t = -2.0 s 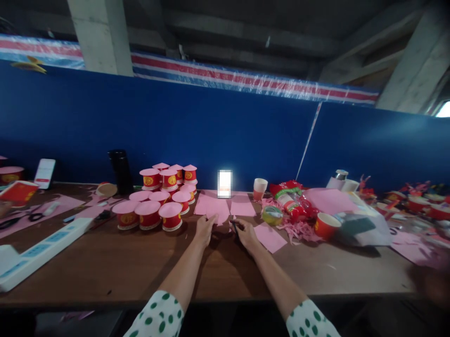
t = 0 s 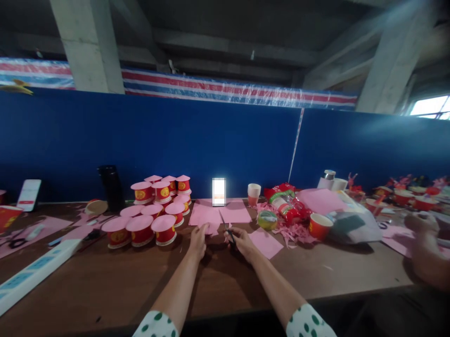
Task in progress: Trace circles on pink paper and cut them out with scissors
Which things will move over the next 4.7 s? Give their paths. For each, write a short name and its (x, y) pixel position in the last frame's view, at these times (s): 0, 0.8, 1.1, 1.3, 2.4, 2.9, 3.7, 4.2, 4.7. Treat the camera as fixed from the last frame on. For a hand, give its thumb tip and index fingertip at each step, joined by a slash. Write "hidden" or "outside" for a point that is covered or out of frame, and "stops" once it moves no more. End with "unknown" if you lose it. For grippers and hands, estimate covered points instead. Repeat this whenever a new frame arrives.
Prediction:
left hand: (210, 223)/(208, 226) (212, 224)/(210, 228) (210, 223)/(208, 226) (210, 224)/(209, 227) (211, 224)/(209, 228) (213, 225)/(214, 229) (215, 226)/(218, 227) stops

